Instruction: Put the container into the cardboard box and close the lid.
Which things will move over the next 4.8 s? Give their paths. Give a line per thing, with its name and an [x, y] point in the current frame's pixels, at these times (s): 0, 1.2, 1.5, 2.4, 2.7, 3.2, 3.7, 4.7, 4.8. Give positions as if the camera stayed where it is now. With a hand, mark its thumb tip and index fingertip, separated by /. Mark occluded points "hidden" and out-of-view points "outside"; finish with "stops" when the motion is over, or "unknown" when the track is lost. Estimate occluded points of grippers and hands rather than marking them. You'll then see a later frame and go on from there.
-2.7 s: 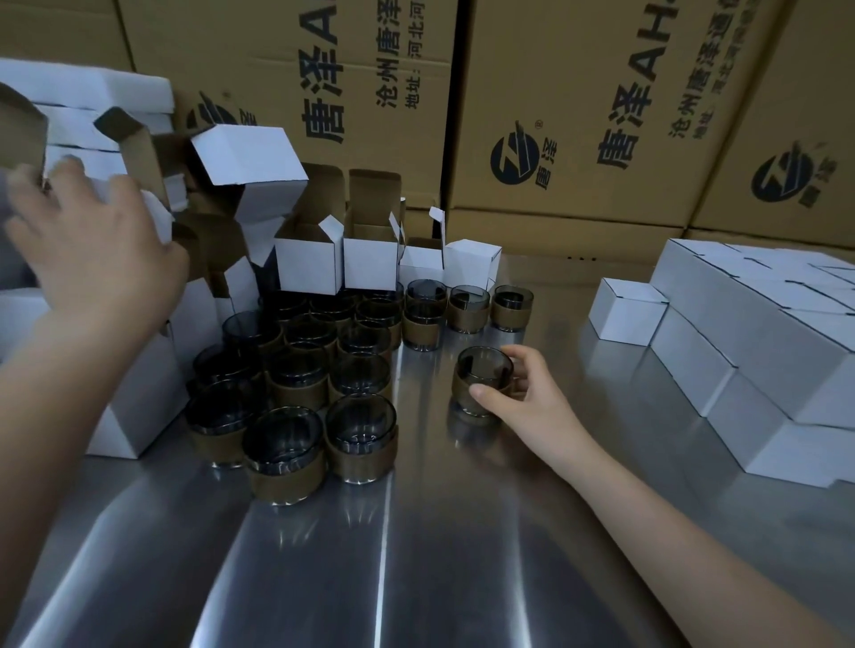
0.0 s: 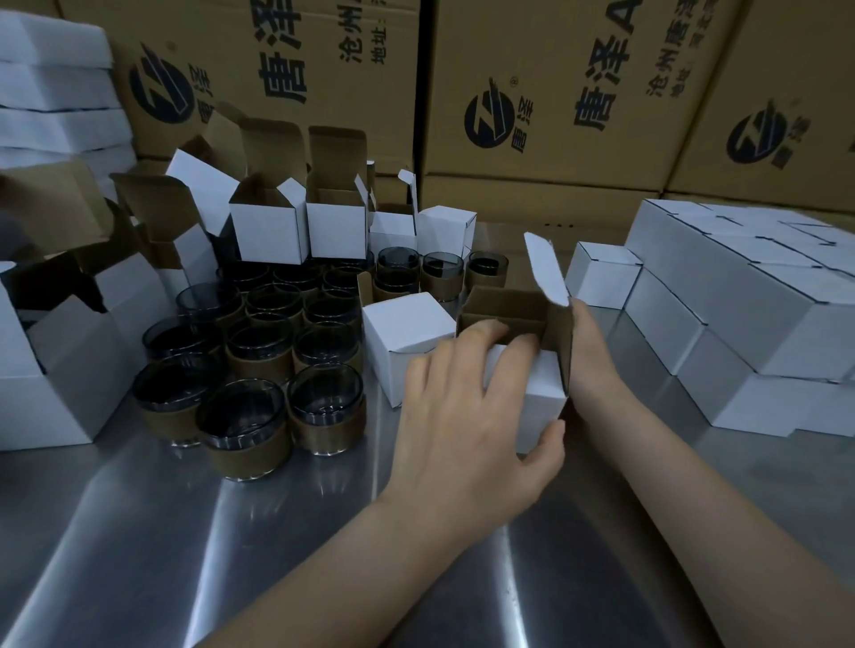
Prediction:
smoked glass cup with brown sleeve: hidden [548, 394] [548, 394] [548, 394] [548, 394] [548, 394] [563, 355] [565, 322] [530, 330]
small white cardboard box: [521, 381] [493, 399] [486, 398] [483, 389] [485, 390] [491, 385] [491, 381] [502, 393] [506, 396]
left hand: [552, 415]/[525, 343] [469, 340]/[485, 335] [476, 339]/[481, 322] [437, 337]/[450, 329] [433, 335]/[438, 304] [516, 386]/[455, 333] [511, 388]/[445, 330] [528, 395]/[465, 338] [532, 397]/[468, 341]
right hand: [525, 310]/[530, 301] [633, 315]/[620, 305] [548, 366]/[503, 360] [521, 350]/[537, 358] [535, 348]/[529, 342] [549, 331]/[526, 323] [527, 360]/[545, 304] [601, 324]/[559, 252] [544, 356]/[539, 267]

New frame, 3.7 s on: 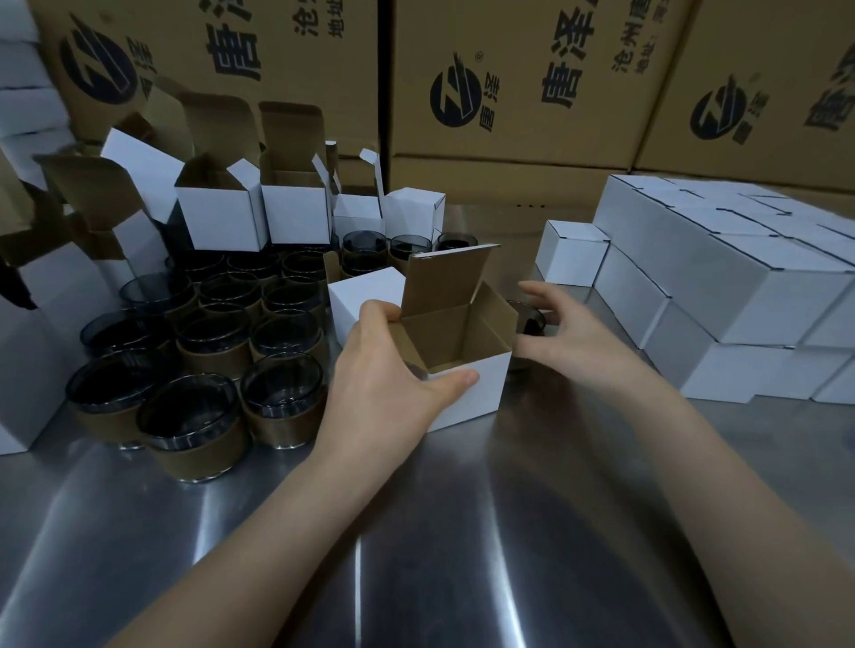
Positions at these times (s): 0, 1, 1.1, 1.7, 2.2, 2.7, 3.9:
smoked glass cup with brown sleeve: [530, 334] [520, 295] [487, 307] [488, 320] [468, 336] [458, 348] hidden
small white cardboard box: [457, 363] [468, 374] [472, 377] [478, 378] [477, 380] [480, 378] [479, 371]
left hand: [477, 369]/[408, 313] [493, 375]/[429, 320] [497, 377]/[431, 323] [504, 382]/[439, 321] [499, 387]/[435, 331] [499, 384]/[431, 315] [489, 360]/[471, 327]
right hand: [496, 340]/[513, 283] [557, 296]/[518, 225] [505, 334]/[499, 242] [481, 344]/[482, 271] [469, 359]/[469, 311] [458, 374]/[466, 323] [492, 319]/[491, 300]

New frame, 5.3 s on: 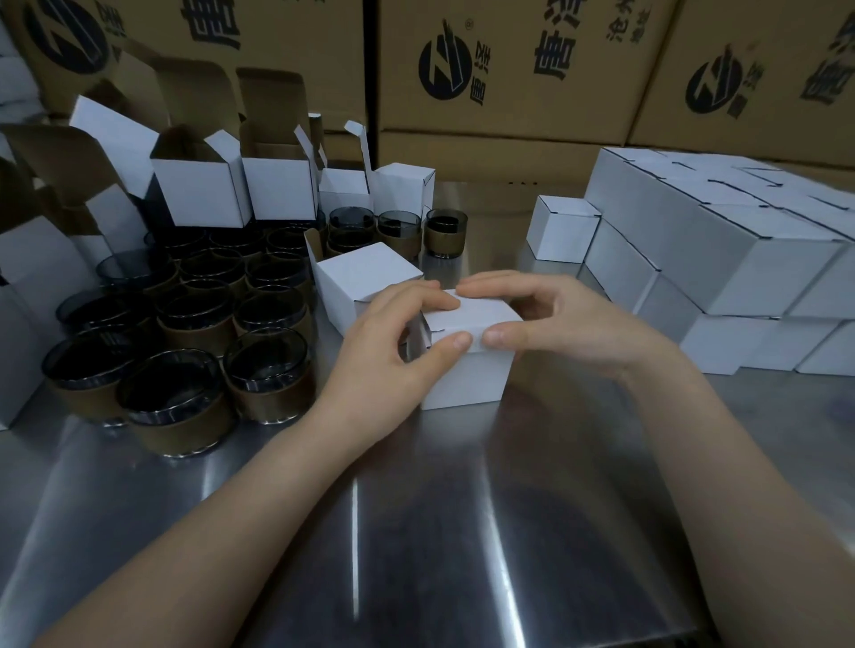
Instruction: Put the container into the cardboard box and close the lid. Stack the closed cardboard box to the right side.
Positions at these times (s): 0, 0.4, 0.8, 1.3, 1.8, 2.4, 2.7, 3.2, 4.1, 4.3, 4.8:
small white cardboard box: [468, 353] [466, 355] [467, 356] [465, 353] [463, 352] [453, 340] [490, 325] [539, 274] [563, 245] [561, 245] [578, 244]
small white cardboard box: [365, 278] [365, 278] [365, 278] [365, 278] [365, 278] [365, 278] [365, 278] [365, 278] [365, 278] [365, 278] [347, 294]
left hand: [462, 334]/[459, 305] [455, 320]/[460, 298] [461, 327]/[456, 306] [444, 326]/[453, 314] [448, 325]/[445, 283] [462, 323]/[434, 276] [450, 327]/[459, 301] [497, 390]/[517, 397] [511, 408]/[526, 413] [512, 406]/[527, 414] [489, 385]/[500, 394]
right hand: [480, 340]/[458, 297] [483, 330]/[458, 296] [479, 336]/[459, 303] [478, 321]/[463, 306] [474, 326]/[459, 303] [464, 370]/[449, 322] [494, 344]/[499, 317] [549, 268]/[555, 266] [567, 253]/[578, 239] [556, 257]/[573, 236] [315, 256]/[346, 201]

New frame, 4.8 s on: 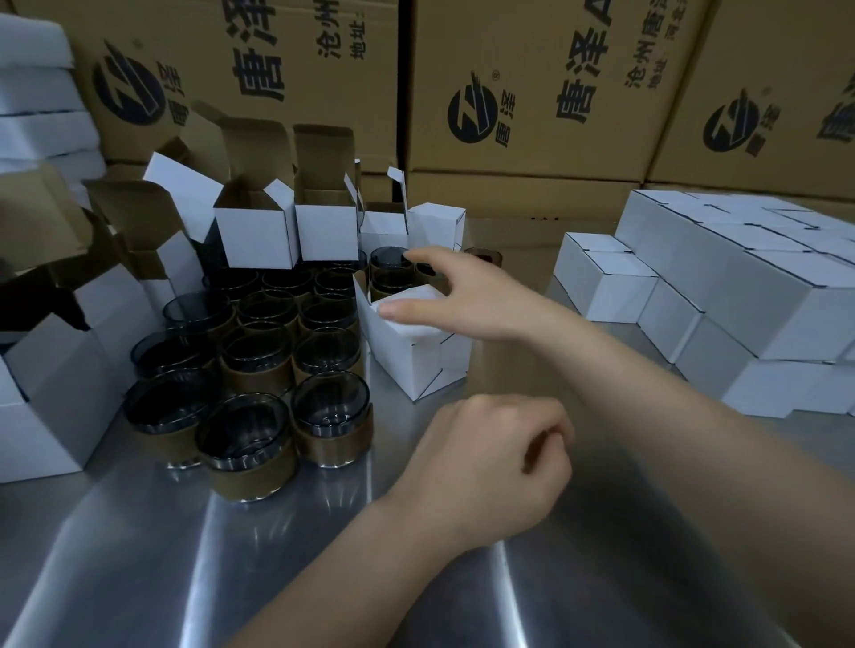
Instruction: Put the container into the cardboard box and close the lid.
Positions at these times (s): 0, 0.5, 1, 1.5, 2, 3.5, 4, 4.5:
small white cardboard box: [417, 343] [449, 305] [493, 336] [497, 351] [505, 366] hidden hidden [511, 380]
smoked glass cup with brown sleeve: [331, 418] [331, 418] [331, 418] [331, 418] [331, 418] [317, 412] [325, 383] [430, 294]
left hand: [558, 435]/[567, 443] [455, 349]/[452, 313] [498, 357]/[463, 302] [522, 388]/[469, 288] [499, 380]/[477, 298] unknown
right hand: [379, 304]/[399, 248] [439, 333]/[470, 239] [491, 353]/[513, 292] [547, 340]/[513, 325] [535, 305]/[538, 293] [297, 414]/[318, 358] [302, 395]/[307, 319] [450, 273]/[460, 225]

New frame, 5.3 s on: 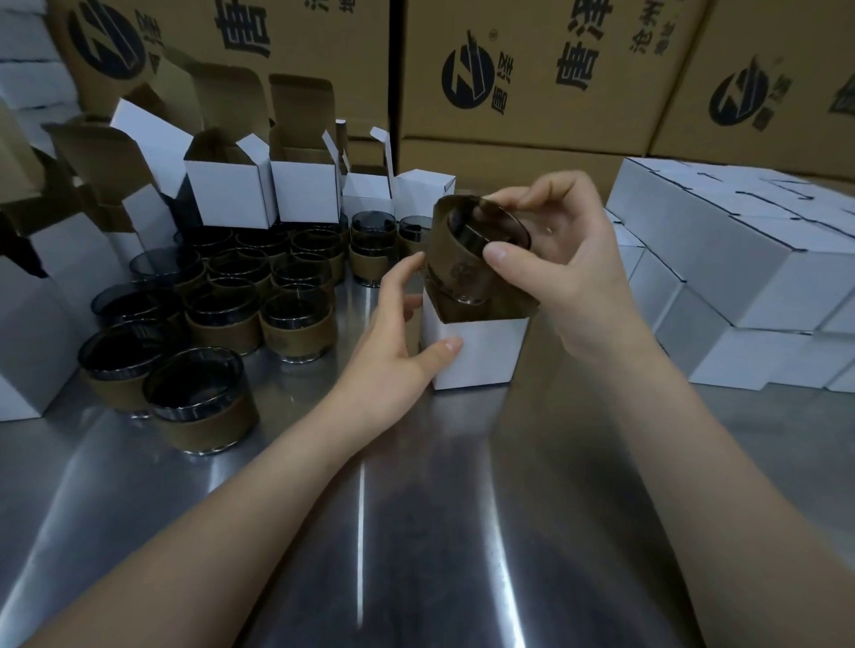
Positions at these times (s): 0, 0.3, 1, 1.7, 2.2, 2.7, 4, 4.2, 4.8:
smoked glass cup with brown sleeve: [476, 254] [481, 257] [487, 294] [477, 312] [473, 317] [476, 313] hidden hidden hidden
left hand: [454, 335]/[422, 255] [456, 336]/[425, 252] [460, 341]/[433, 251] [467, 354]/[447, 261] [461, 349]/[437, 261] [454, 335]/[443, 245] [446, 308]/[462, 266] [452, 310]/[463, 286] [470, 337]/[463, 300]
right hand: [485, 250]/[523, 209] [488, 259]/[524, 215] [487, 317]/[508, 256] [478, 329]/[488, 288] [474, 325]/[480, 290] [568, 261]/[547, 237] [499, 295]/[485, 276] [503, 294]/[483, 279] [490, 332]/[475, 290]

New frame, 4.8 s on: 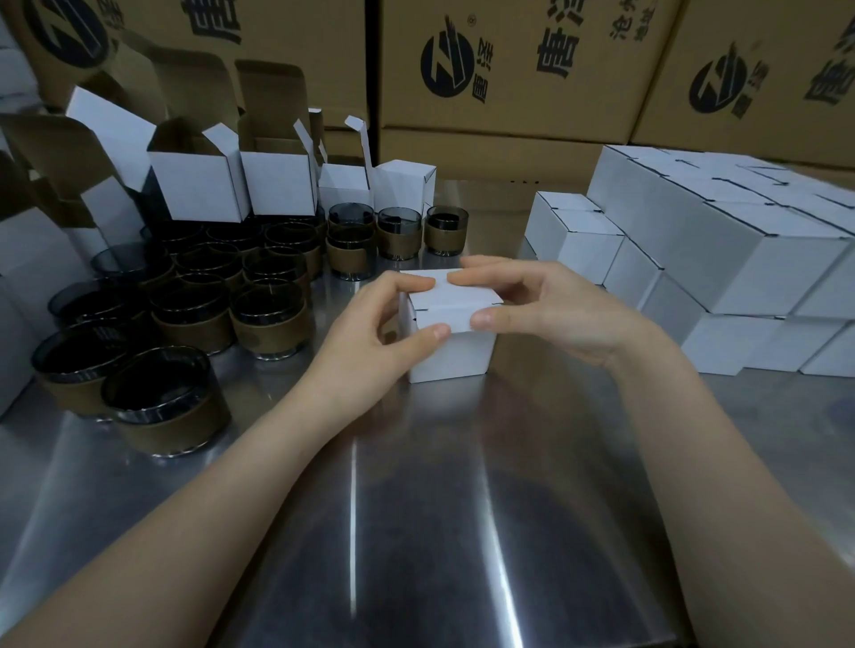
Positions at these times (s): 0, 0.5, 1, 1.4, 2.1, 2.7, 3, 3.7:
left hand: [446, 329]/[439, 291] [434, 308]/[435, 282] [440, 306]/[439, 280] [439, 304]/[441, 277] [437, 290]/[439, 282] [424, 307]/[427, 291] [424, 312]/[432, 293] [429, 297]/[411, 265]
right hand: [467, 324]/[450, 281] [468, 307]/[455, 275] [467, 306]/[455, 277] [463, 302]/[453, 277] [467, 280]/[449, 283] [465, 301]/[451, 292] [467, 304]/[450, 291] [450, 298]/[428, 271]

